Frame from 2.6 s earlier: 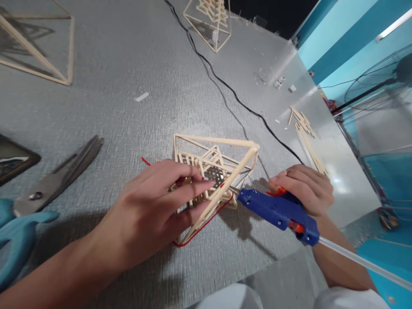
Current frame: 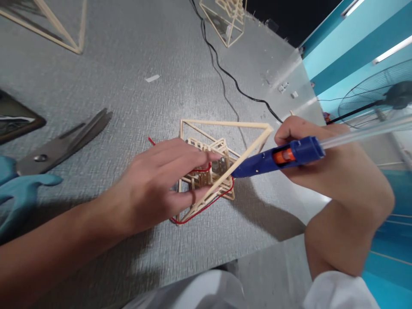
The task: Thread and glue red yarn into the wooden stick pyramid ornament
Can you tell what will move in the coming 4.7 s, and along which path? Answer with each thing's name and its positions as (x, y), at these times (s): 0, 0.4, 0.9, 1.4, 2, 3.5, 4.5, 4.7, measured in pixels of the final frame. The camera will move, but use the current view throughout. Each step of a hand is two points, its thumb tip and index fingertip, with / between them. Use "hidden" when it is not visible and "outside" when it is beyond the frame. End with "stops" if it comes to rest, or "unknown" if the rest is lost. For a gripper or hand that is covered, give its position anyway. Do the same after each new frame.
right hand: (286, 155)/(285, 153) (286, 155)/(284, 153) (290, 159)/(285, 158) (286, 154)/(287, 154) (290, 158)/(294, 158) (283, 157)/(292, 155) (277, 157)/(290, 153) (279, 156)/(291, 154)

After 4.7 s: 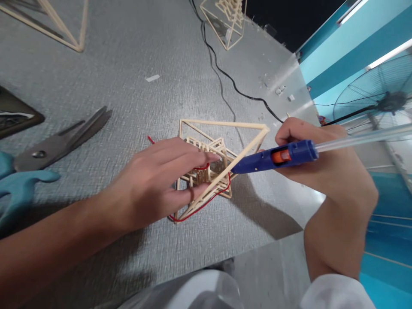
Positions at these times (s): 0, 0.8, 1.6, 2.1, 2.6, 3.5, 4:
blue hot glue gun: (276, 159) (276, 160) (284, 159) (312, 181) (288, 178) (273, 183) (276, 183)
piece of red yarn: (202, 205) (201, 207) (202, 208) (207, 204) (212, 202) (210, 203) (202, 203)
left hand: (209, 178)/(211, 172) (209, 178)/(213, 169) (211, 177)/(217, 172) (205, 175)/(219, 168) (201, 175)/(219, 165) (205, 171)/(216, 161) (205, 171)/(216, 161)
right hand: (275, 156)/(285, 154) (278, 157)/(290, 155) (274, 157)/(294, 156) (275, 156)/(296, 166) (266, 154)/(279, 165) (261, 161)/(269, 172) (258, 163)/(269, 170)

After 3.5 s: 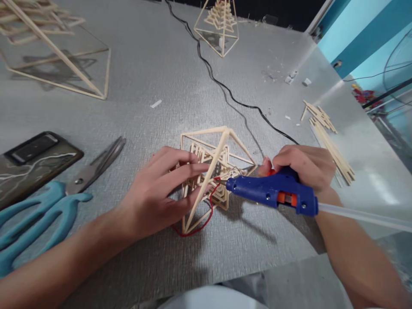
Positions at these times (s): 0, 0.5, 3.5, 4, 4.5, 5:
blue hot glue gun: (276, 190) (280, 189) hidden (274, 131) stops
piece of red yarn: (210, 215) (201, 215) (201, 210) (204, 207) (200, 214) (191, 217)

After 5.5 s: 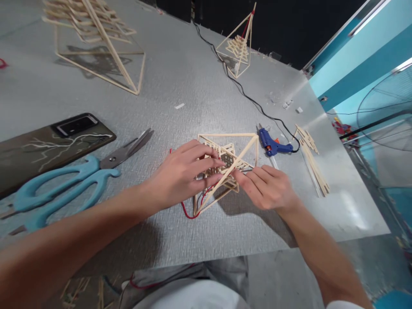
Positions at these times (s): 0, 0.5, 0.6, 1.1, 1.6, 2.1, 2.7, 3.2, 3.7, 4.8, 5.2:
piece of red yarn: (203, 197) (203, 197) (203, 197) (203, 198) (204, 199) (205, 197) (202, 202) (203, 203) (192, 215) stops
right hand: (237, 177)/(235, 173) (238, 174)/(236, 171) (238, 175)/(235, 171) (236, 175)/(234, 173) (235, 175)/(232, 171) (249, 173)/(244, 167) (241, 199)/(256, 211) (259, 178)/(251, 186) (376, 253)/(365, 234) (229, 174)/(224, 171) (229, 172)/(226, 171)

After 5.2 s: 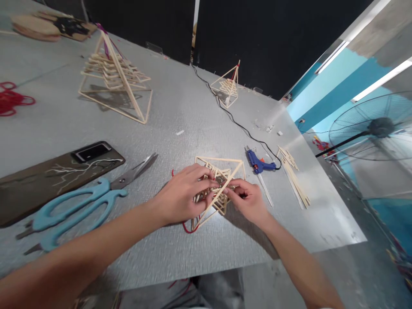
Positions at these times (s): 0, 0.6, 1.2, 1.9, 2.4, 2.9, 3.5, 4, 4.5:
left hand: (209, 190)/(218, 188) (211, 190)/(218, 188) (211, 189)/(219, 187) (211, 190)/(219, 188) (211, 190)/(219, 187) (211, 190)/(219, 188) (211, 190)/(219, 188) (211, 189)/(219, 188) (210, 189)/(206, 191)
right hand: (222, 189)/(220, 189) (245, 190)/(239, 197) (222, 191)/(219, 190) (230, 186)/(221, 183) (227, 193)/(221, 189) (231, 191)/(223, 185) (224, 191)/(221, 192) (237, 192)/(227, 188) (236, 191)/(229, 193)

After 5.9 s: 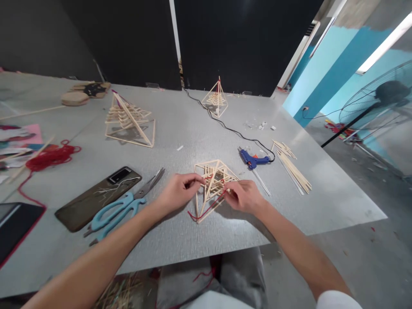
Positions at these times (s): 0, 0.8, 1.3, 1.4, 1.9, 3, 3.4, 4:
piece of red yarn: (201, 215) (217, 183) (226, 175) (226, 174) (233, 167) (224, 165) (224, 164) (228, 162)
left hand: (198, 183)/(203, 186) (174, 187)/(181, 180) (179, 179)/(178, 182) (180, 173)/(178, 176) (204, 140)/(200, 144) (209, 135)/(208, 140) (211, 137)/(211, 141) (213, 134)/(210, 140)
right hand: (224, 190)/(223, 190) (231, 148)/(236, 165) (232, 141)/(221, 143) (232, 141)/(223, 141) (234, 134)/(228, 131) (233, 123)/(220, 117) (232, 124)/(219, 117) (236, 114)/(224, 112)

